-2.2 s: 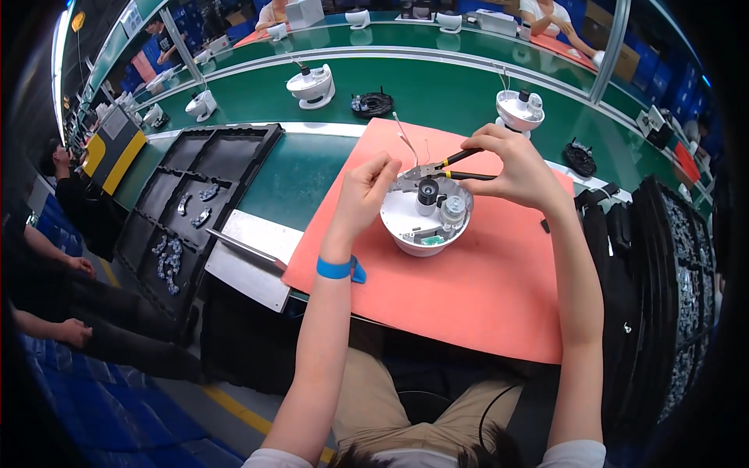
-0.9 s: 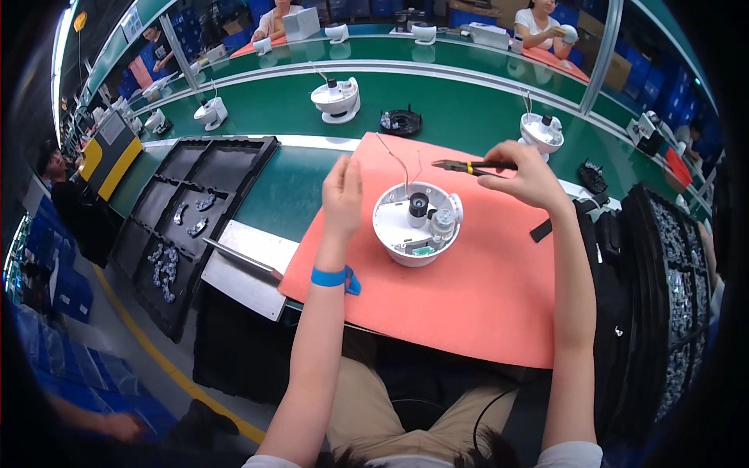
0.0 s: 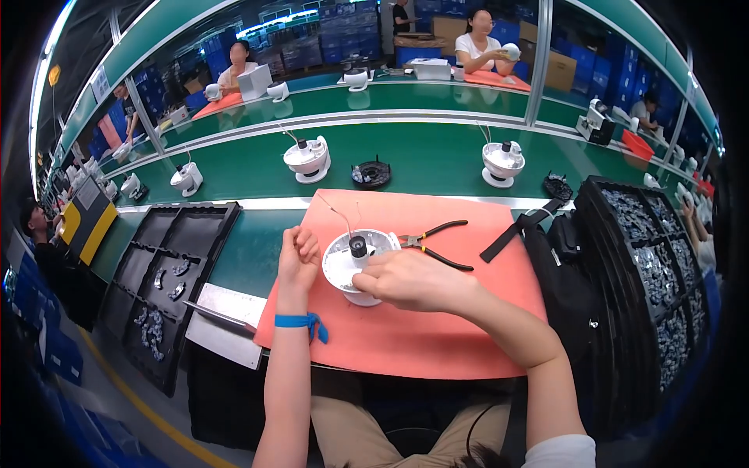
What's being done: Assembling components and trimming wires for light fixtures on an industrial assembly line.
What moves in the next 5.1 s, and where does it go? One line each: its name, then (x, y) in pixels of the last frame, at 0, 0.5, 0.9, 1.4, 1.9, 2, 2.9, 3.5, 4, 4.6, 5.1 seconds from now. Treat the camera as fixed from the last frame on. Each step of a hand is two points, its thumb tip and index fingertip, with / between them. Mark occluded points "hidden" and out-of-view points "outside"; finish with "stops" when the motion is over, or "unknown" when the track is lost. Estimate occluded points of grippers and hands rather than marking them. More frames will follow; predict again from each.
black and yellow cutting pliers: (428, 243) (428, 243) (428, 243) (428, 243) (428, 243) (428, 243) (428, 233) (367, 208) (367, 211) (377, 210) (421, 196)
white round fixture with wires: (360, 264) (416, 151) (427, 157) (523, 177) stops
white round fixture with wires: (308, 159) (308, 159) (308, 159) (308, 159) (333, 173) (334, 188) (358, 245) stops
left hand: (297, 224)/(296, 238) (309, 229)/(304, 244) (316, 236)/(314, 234) (316, 234)/(315, 237) (299, 222)/(309, 233) (300, 218)/(311, 233) (317, 225)/(319, 249) (316, 216)/(326, 232) (318, 214)/(327, 230) (317, 216)/(325, 232) (294, 218)/(300, 225)
right hand: (378, 288)/(369, 283) (434, 171)/(428, 166) (447, 164)/(446, 157) (361, 174)/(350, 160) (362, 190)/(352, 179) (367, 203)/(356, 190) (452, 245)/(447, 226) (400, 210)/(376, 189) (393, 216)/(373, 195) (397, 221)/(383, 201) (437, 215)/(429, 194)

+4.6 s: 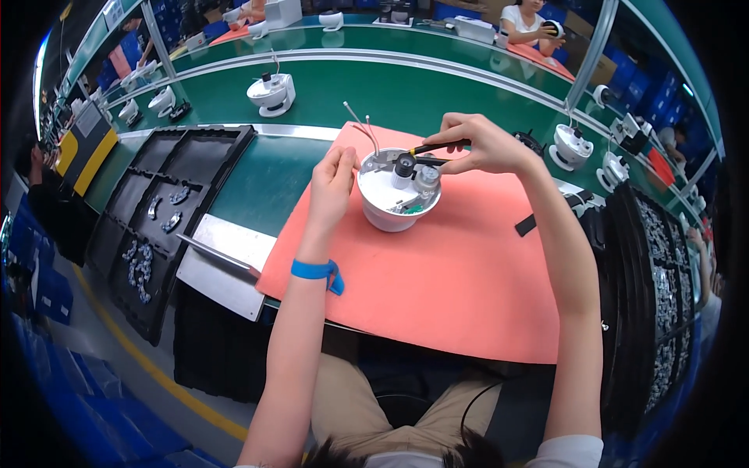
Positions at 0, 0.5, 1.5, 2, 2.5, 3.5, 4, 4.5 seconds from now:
black and yellow cutting pliers: (421, 154) (470, 150) (463, 200) (463, 200) (463, 200) (465, 200) (482, 128) (408, 126)
white round fixture with wires: (399, 187) (399, 187) (434, 133) (460, 103) (576, 154) stops
white round fixture with wires: (272, 94) (272, 94) (272, 94) (272, 94) (324, 89) (403, 171) stops
left hand: (349, 149)/(356, 169) (320, 148)/(326, 157) (319, 152)/(325, 172) (336, 155)/(330, 180) (340, 158)/(336, 179) (358, 152)/(354, 174) (352, 150)/(357, 163) (353, 148)/(357, 157)
right hand: (443, 171)/(428, 145) (482, 174)/(476, 150) (442, 158)/(444, 140) (456, 115)/(459, 106) (343, 112)/(334, 94) (475, 225)/(474, 178) (498, 159)/(494, 126) (448, 137)/(418, 110)

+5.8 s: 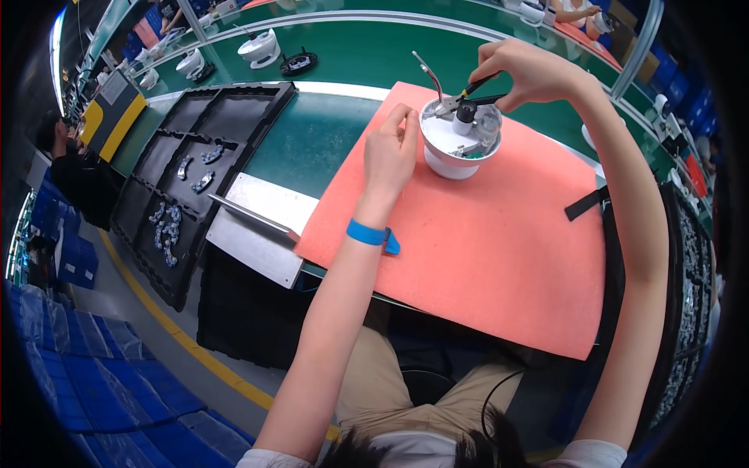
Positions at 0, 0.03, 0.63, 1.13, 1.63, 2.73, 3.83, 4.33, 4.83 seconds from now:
black and yellow cutting pliers: (466, 96) (466, 96) (482, 69) (498, 243) (526, 236) (526, 236) (526, 236) (537, 261) hidden
left hand: (412, 113)/(411, 121) (412, 113)/(412, 122) (399, 107)/(403, 120) (355, 106)/(368, 118) (365, 101)/(373, 114) (426, 312)/(421, 304) (419, 314)/(403, 285) (415, 300)/(402, 280) (398, 293)/(391, 272)
right hand: (502, 106)/(477, 83) (502, 106)/(478, 84) (515, 88)/(500, 62) (510, 249)/(505, 217) (405, 180)/(405, 174) (483, 233)/(483, 204) (510, 154)/(518, 147) (498, 276)/(509, 265) unknown

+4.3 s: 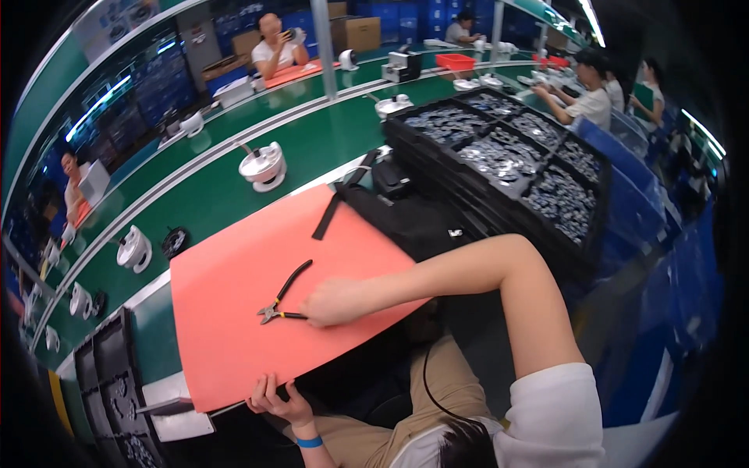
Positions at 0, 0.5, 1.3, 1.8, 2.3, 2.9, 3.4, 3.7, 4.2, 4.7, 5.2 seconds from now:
black and yellow cutting pliers: (286, 303) (468, 77) (561, 117) (557, 121) hidden hidden hidden hidden hidden hidden hidden
black compartment tray with a few circuit boards: (111, 398) (111, 398) (111, 398) (111, 398) (111, 398) (111, 398) (111, 398) (111, 398) (117, 430) stops
left hand: (288, 380)/(270, 376) (281, 385)/(263, 377) (271, 398)/(253, 390) (269, 401)/(250, 392) (275, 398)/(257, 389) (240, 445)/(241, 433) outside outside outside outside outside
right hand: (313, 320)/(317, 306) (481, 100)/(488, 96) (566, 121)/(571, 122) (560, 127)/(567, 130) (544, 79)/(547, 78) (342, 413)/(331, 406) (287, 334)/(265, 322) (287, 328)/(269, 320) (286, 324)/(272, 320) (278, 322)/(265, 319) (268, 316)/(257, 314)

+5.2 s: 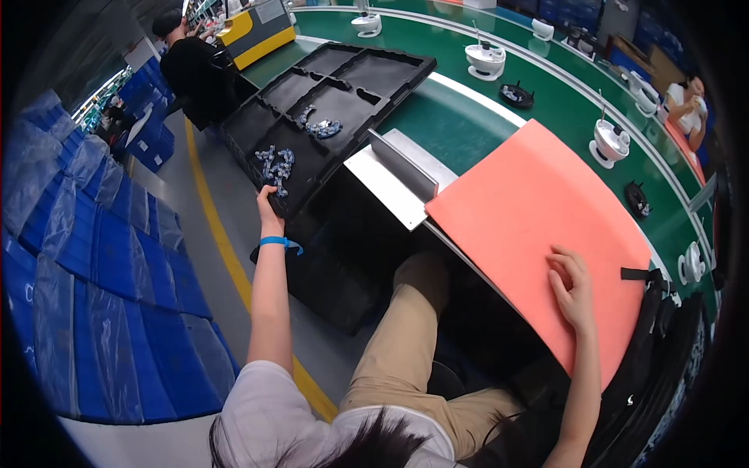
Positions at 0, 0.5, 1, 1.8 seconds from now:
black compartment tray with a few circuit boards: (316, 117) (308, 137) (280, 156) (282, 191)
left hand: (274, 188)/(273, 180) (254, 211)/(259, 204) (243, 260)/(244, 254) (271, 281)/(257, 276)
right hand: (555, 275)/(553, 261) (558, 227)/(553, 216) (546, 173)/(541, 166) (345, 216)/(335, 198)

